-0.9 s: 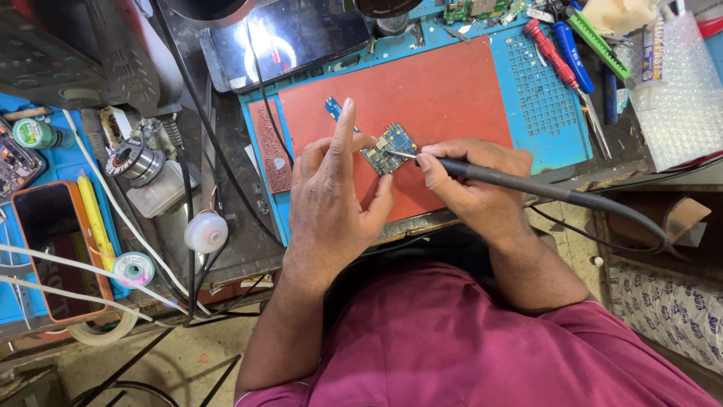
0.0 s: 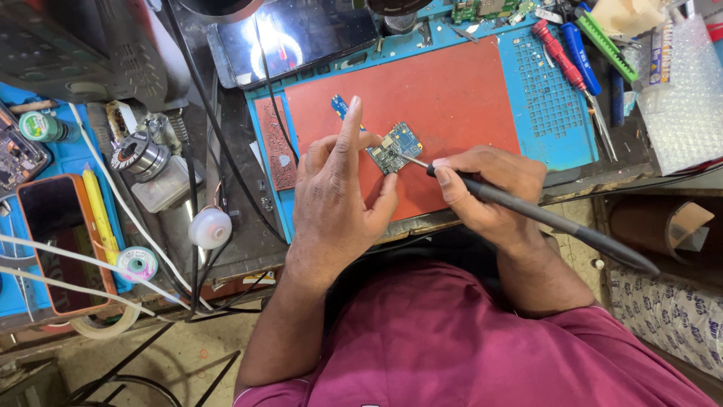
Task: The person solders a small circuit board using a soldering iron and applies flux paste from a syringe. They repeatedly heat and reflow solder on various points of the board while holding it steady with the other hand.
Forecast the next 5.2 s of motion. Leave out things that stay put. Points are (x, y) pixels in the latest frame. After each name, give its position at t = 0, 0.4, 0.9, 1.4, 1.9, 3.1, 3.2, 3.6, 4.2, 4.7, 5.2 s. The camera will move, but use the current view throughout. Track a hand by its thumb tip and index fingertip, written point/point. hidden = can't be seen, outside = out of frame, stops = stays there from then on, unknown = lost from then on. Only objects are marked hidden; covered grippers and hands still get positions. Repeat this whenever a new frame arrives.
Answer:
black and grey soldering iron: (503, 198) (483, 210) (487, 213) (487, 215) (485, 214) (495, 216) (495, 213) (498, 212) (502, 212) (506, 212) (510, 212)
left hand: (391, 180)/(352, 101) (391, 180)/(353, 101) (392, 181)/(354, 103) (393, 181)/(356, 104) (394, 182)/(357, 103) (402, 186)/(369, 107) (403, 186)/(371, 107) (403, 186)/(371, 109) (405, 189)/(370, 111) (407, 192)/(375, 115) (408, 200)/(380, 125)
right hand: (438, 168)/(443, 160) (428, 177)/(429, 166) (430, 179)/(430, 168) (433, 182)/(431, 168) (432, 181)/(431, 169) (434, 185)/(443, 175) (435, 184)/(442, 174) (435, 184)/(441, 173) (438, 184)/(444, 175) (440, 185)/(442, 175) (448, 191)/(448, 180)

